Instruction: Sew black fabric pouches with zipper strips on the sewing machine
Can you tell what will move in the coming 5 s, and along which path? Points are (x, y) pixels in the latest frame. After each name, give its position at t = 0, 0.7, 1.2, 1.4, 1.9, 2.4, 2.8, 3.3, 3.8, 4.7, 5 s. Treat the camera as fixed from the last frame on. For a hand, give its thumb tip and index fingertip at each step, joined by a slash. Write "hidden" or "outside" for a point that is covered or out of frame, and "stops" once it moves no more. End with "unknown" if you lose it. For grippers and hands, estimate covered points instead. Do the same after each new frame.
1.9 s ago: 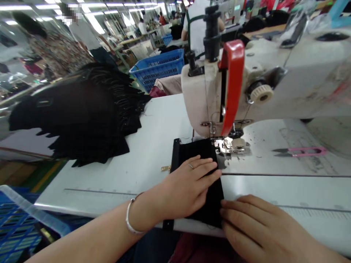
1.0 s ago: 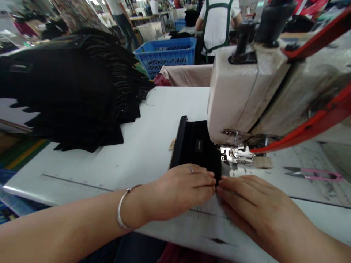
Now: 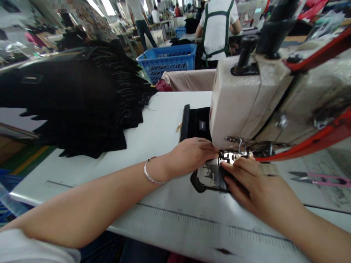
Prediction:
black fabric pouch with zipper strip: (197, 131) (197, 133) (188, 177) (191, 191) (191, 182) (190, 178) (190, 175) (189, 170) (191, 153) (192, 147) (193, 149)
left hand: (214, 156)/(220, 158) (215, 157)/(220, 158) (213, 168)/(221, 166) (211, 174)/(222, 167) (222, 200)/(225, 176) (224, 211)/(229, 195) (218, 208)/(226, 192) (220, 202)/(226, 188) (219, 178)/(225, 171) (215, 167)/(219, 161) (221, 175)/(222, 174)
right hand: (231, 178)/(224, 165) (230, 176)/(223, 165) (235, 181)/(225, 172) (243, 186)/(224, 178) (243, 185)/(226, 178) (240, 190)/(226, 186) (244, 183)/(227, 173) (240, 187)/(226, 179) (240, 181)/(224, 166) (241, 172)/(245, 179) (237, 178)/(226, 170)

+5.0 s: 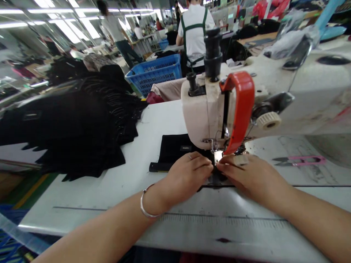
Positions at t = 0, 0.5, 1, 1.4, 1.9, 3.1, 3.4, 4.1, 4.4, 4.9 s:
black fabric pouch with zipper strip: (185, 153) (186, 155) (185, 155) (185, 156) (187, 155) (185, 156) (185, 156) (184, 155) (184, 152) (184, 146)
left hand: (213, 172)/(215, 171) (212, 173)/(215, 168) (213, 172)/(216, 166) (208, 163)/(212, 158) (213, 175)/(217, 173) (215, 175)/(217, 177) (214, 174)/(217, 176) (214, 175)/(219, 175) (215, 171)/(219, 171) (212, 161)/(214, 163)
right hand: (228, 172)/(218, 167) (226, 173)/(220, 167) (225, 172)/(223, 167) (222, 160)/(220, 158) (228, 171)/(222, 168) (226, 173)/(222, 172) (226, 171)/(220, 173) (225, 174)/(218, 176) (225, 173)/(219, 172) (227, 164)/(220, 160)

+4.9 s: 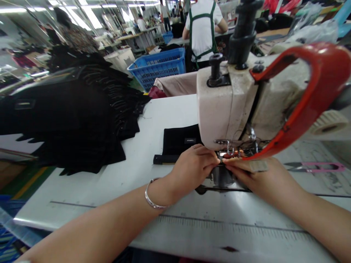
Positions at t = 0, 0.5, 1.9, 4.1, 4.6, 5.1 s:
black fabric pouch with zipper strip: (188, 145) (188, 145) (181, 148) hidden hidden hidden
black fabric pouch with zipper strip: hidden hidden hidden (12, 103) (59, 106) hidden
left hand: (218, 162)/(220, 164) (217, 160)/(219, 163) (215, 197)/(215, 160) (3, 176)/(35, 161) (87, 77)/(82, 67) unknown

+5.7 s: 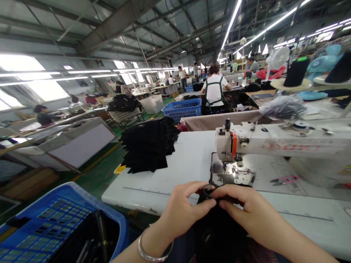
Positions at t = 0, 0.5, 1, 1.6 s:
black fabric pouch with zipper strip: (218, 223) (222, 223) (225, 220) (216, 205)
left hand: (215, 202)/(214, 190) (212, 194)/(208, 184) (213, 194)/(209, 186) (198, 182)/(194, 175)
right hand: (222, 202)/(211, 202) (228, 197)/(234, 202) (229, 196)/(235, 202) (243, 189)/(246, 192)

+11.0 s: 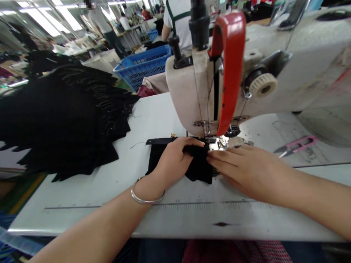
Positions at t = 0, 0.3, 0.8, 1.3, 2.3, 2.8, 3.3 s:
black fabric pouch with zipper strip: (180, 159) (181, 159) (179, 157) (172, 193) outside outside outside
left hand: (189, 151)/(204, 145) (194, 152)/(205, 145) (186, 152)/(205, 147) (191, 161)/(195, 159) outside/(197, 222) outside/(196, 249) outside/(197, 256)
right hand: (223, 172)/(208, 162) (217, 170)/(206, 158) (216, 169)/(207, 157) (214, 187)/(210, 185) (224, 261)/outside (223, 258)/outside outside

